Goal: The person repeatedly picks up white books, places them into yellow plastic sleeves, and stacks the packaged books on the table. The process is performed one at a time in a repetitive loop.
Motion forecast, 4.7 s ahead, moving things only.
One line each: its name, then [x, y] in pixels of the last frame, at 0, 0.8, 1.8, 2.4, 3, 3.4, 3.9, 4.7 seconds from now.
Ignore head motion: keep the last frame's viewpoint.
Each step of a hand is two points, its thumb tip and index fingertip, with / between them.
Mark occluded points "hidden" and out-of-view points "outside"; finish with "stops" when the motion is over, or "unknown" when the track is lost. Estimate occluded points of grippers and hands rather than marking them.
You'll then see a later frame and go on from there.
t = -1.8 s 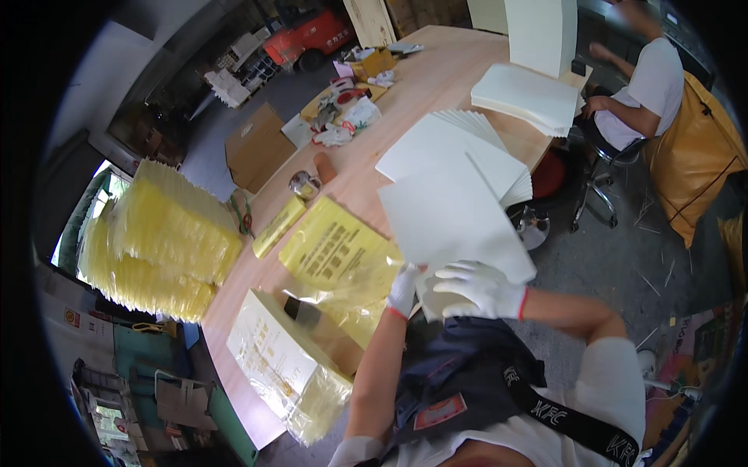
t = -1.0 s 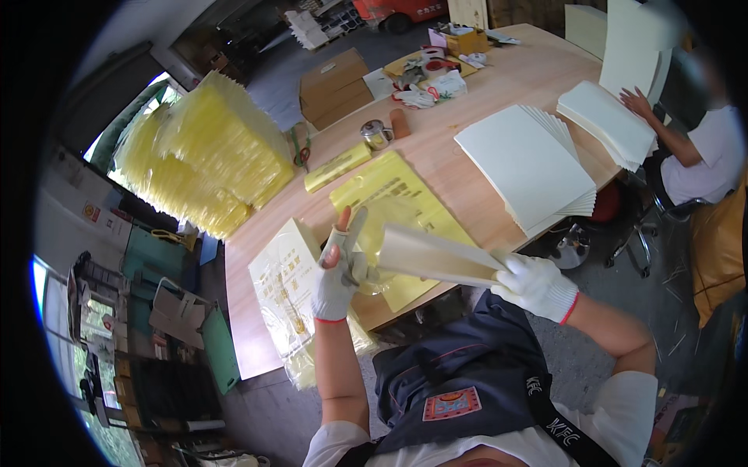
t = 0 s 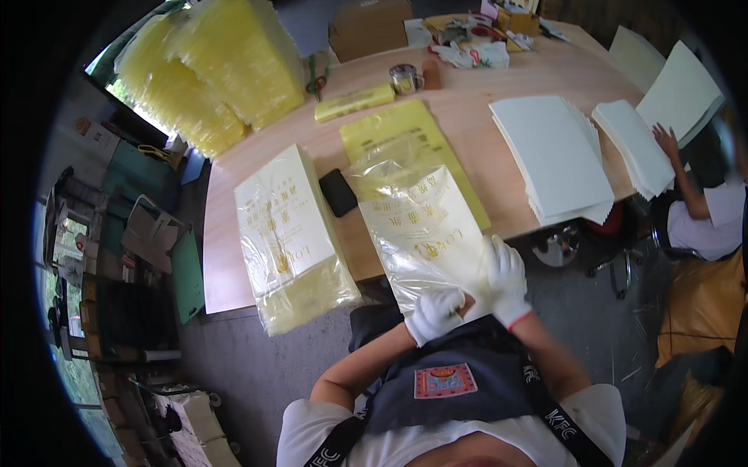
thin white book: [430, 243] [435, 221] [279, 216] stops
yellow plastic sleeve: [415, 222] [436, 232] [282, 230] stops
yellow plastic sleeve: [397, 142] [397, 142] [397, 142] [397, 142] [418, 180] [421, 178] [426, 176] [440, 189]
left hand: [466, 308]/[466, 306] [388, 313]/[382, 311] [238, 287]/[233, 280] [335, 266]/[324, 241] [435, 236]/[424, 229] [426, 233]/[424, 232] [392, 170]/[396, 159] [461, 235]/[466, 227]
right hand: [483, 271]/[489, 246] [497, 294]/[506, 300] [320, 248]/[332, 244] [409, 302]/[408, 303] [427, 312]/[427, 313] [432, 295]/[430, 295] [451, 219]/[457, 222] [478, 255]/[475, 239]

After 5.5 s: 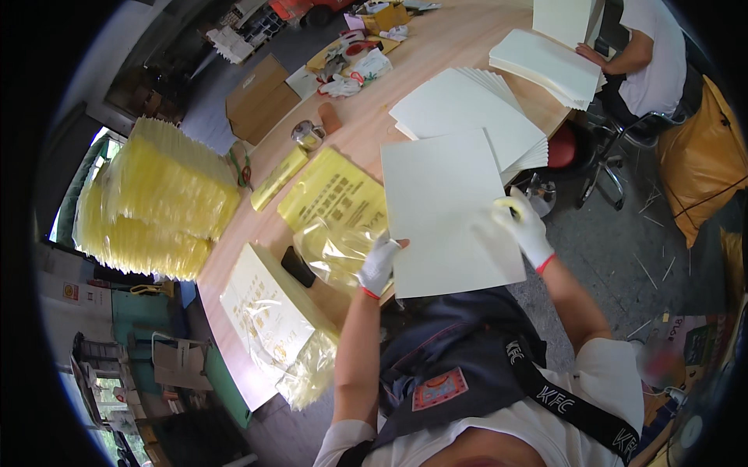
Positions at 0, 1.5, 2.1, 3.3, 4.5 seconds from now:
thin white book: [450, 215] [405, 259] [402, 296] [265, 299] [261, 312]
yellow plastic sleeve: [341, 251] [355, 245] [389, 289] [273, 313] [270, 324]
yellow plastic sleeve: [333, 198] [333, 198] [333, 198] [333, 198] [350, 225]
left hand: [407, 240]/[413, 229] [403, 276]/[407, 271] [388, 358]/[382, 363] [275, 373]/[260, 365] [377, 252]/[377, 249]
right hand: [496, 216]/[497, 207] [425, 295]/[414, 274] [476, 308]/[484, 303] [343, 306]/[346, 306] [394, 259]/[400, 258]

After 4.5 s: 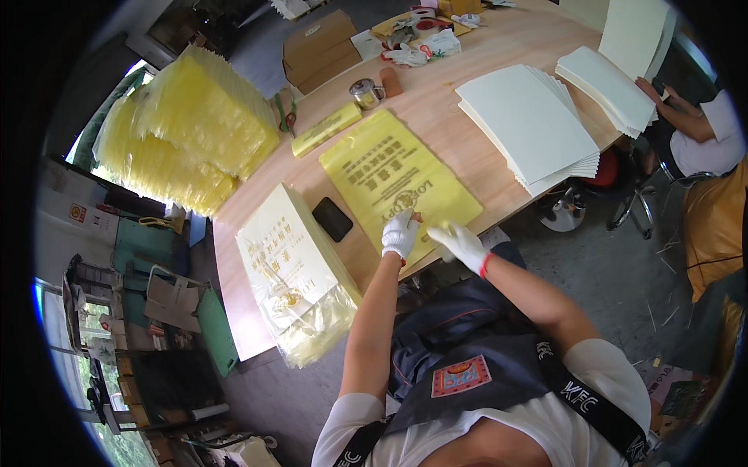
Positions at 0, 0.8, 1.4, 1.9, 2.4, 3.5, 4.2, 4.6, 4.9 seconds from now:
thin white book: [528, 120] [528, 120] [529, 119] [494, 208] [459, 222] [440, 232] [432, 259] [420, 225] [369, 228]
yellow plastic sleeve: [400, 187] [449, 203] [418, 189] [403, 200] [401, 219] [413, 211] [431, 263] [426, 242] [374, 246]
left hand: [417, 221]/[417, 218] [505, 257]/[514, 250] [480, 204]/[483, 196] [475, 227]/[468, 204] [385, 200]/[390, 175] [460, 266]/[462, 261] [425, 348]/[419, 348] [404, 315]/[400, 311] [352, 309]/[336, 292]
right hand: [434, 231]/[438, 233] [425, 217]/[418, 203] [534, 179]/[531, 170] [530, 217]/[523, 206] [516, 254]/[519, 241] [473, 272]/[470, 249] [504, 316]/[512, 314] [512, 268]/[517, 266] [438, 263]/[435, 267]

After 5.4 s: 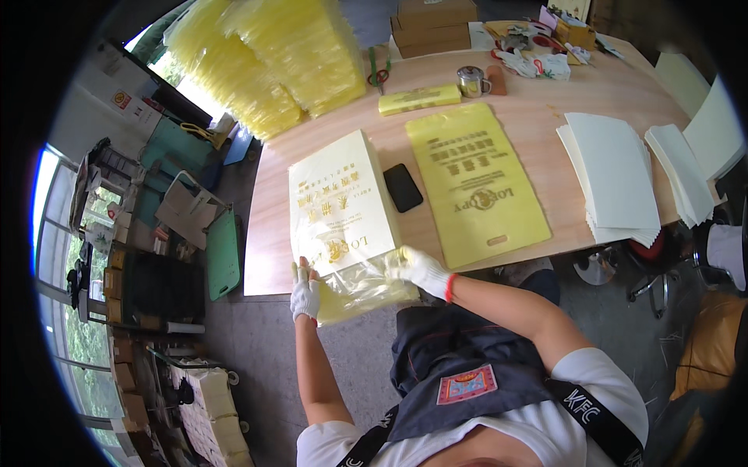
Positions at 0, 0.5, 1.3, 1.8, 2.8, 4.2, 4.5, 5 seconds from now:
thin white book: [612, 170] [612, 170] [612, 170] [612, 170] [568, 232] [513, 230] [499, 258] [502, 255]
yellow plastic sleeve: [477, 181] [479, 184] [488, 184] [516, 202] [480, 208] [491, 205] [499, 240] [503, 260]
left hand: [315, 276]/[302, 260] [492, 243]/[486, 233] [466, 161]/[465, 149] [544, 265]/[554, 259] [549, 251]/[546, 233] [527, 282]/[533, 275] [464, 323]/[466, 311] [462, 338]/[461, 337]
right hand: [390, 272]/[393, 266] [469, 317]/[466, 314] [513, 229]/[517, 246] [501, 230]/[501, 220] [599, 255]/[593, 241] [526, 298]/[535, 281] [551, 296]/[556, 288] [535, 334]/[542, 331]

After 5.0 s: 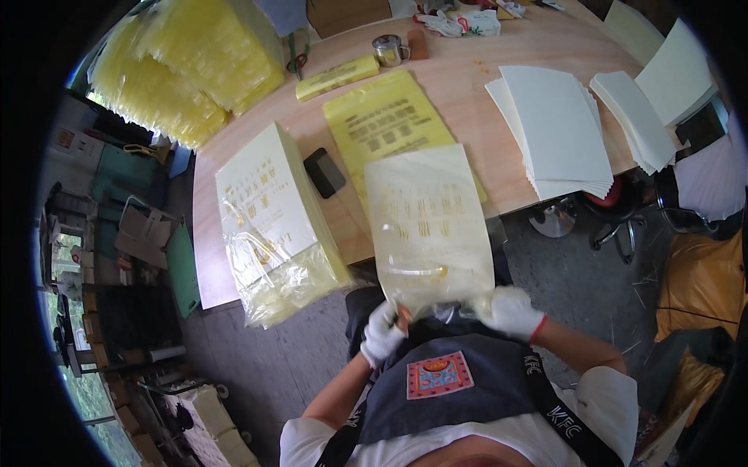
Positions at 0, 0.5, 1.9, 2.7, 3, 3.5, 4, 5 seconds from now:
thin white book: [429, 228] [419, 194] [263, 205] stops
yellow plastic sleeve: [429, 233] [424, 210] [269, 223] stops
thin white book: [554, 124] [554, 124] [554, 124] [554, 124] [554, 124] [558, 125] [546, 163] [425, 208]
yellow plastic sleeve: [386, 123] [386, 123] [415, 190] [433, 225] [446, 208] [391, 156] [411, 170] [386, 200]
left hand: [405, 318]/[403, 317] [391, 274]/[391, 272] [454, 256]/[449, 253] [437, 214]/[438, 208] [509, 274]/[525, 266] [451, 200]/[453, 198] [487, 189]/[496, 187] [453, 271]/[462, 220]
right hand: [483, 304]/[491, 300] [489, 242]/[491, 245] [476, 287]/[471, 289] [508, 242]/[509, 258] [442, 217]/[443, 206] [541, 176]/[538, 165] [517, 214]/[517, 199] [491, 248]/[493, 236]

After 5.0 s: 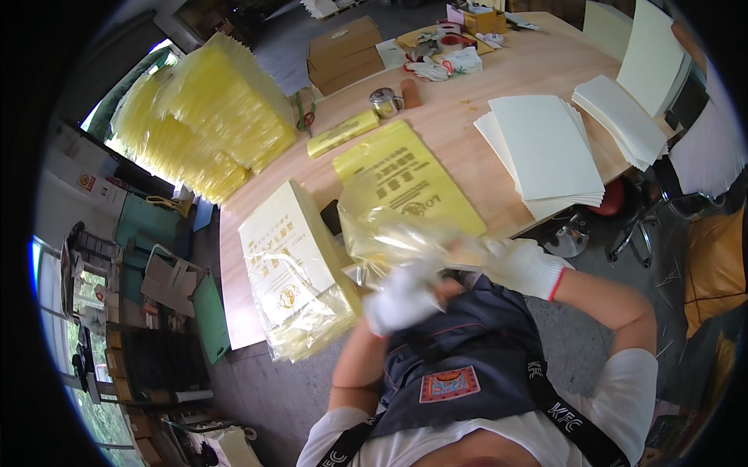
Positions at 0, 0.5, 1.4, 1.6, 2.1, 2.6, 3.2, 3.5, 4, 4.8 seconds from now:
thin white book: [427, 245] [431, 228] [430, 271] [427, 264] [420, 265] [418, 228] [276, 258] stops
yellow plastic sleeve: [392, 243] [407, 209] [415, 244] [419, 238] [421, 271] [425, 242] [283, 273] stops
left hand: [447, 293]/[450, 248] [470, 285]/[486, 274] [448, 312]/[447, 309] [396, 311]/[393, 315] [423, 344]/[417, 342] [408, 301]/[411, 298] [270, 338]/[276, 339] [370, 328]/[374, 329] [432, 245]/[428, 243] [426, 238]/[422, 238]
right hand: [487, 272]/[489, 261] [454, 255]/[449, 241] [490, 274]/[493, 257] [491, 286]/[498, 280] [488, 325]/[499, 325] [489, 257]/[488, 259] [326, 287]/[336, 293] [409, 330]/[414, 334] [447, 308]/[447, 313] [439, 218]/[434, 223]

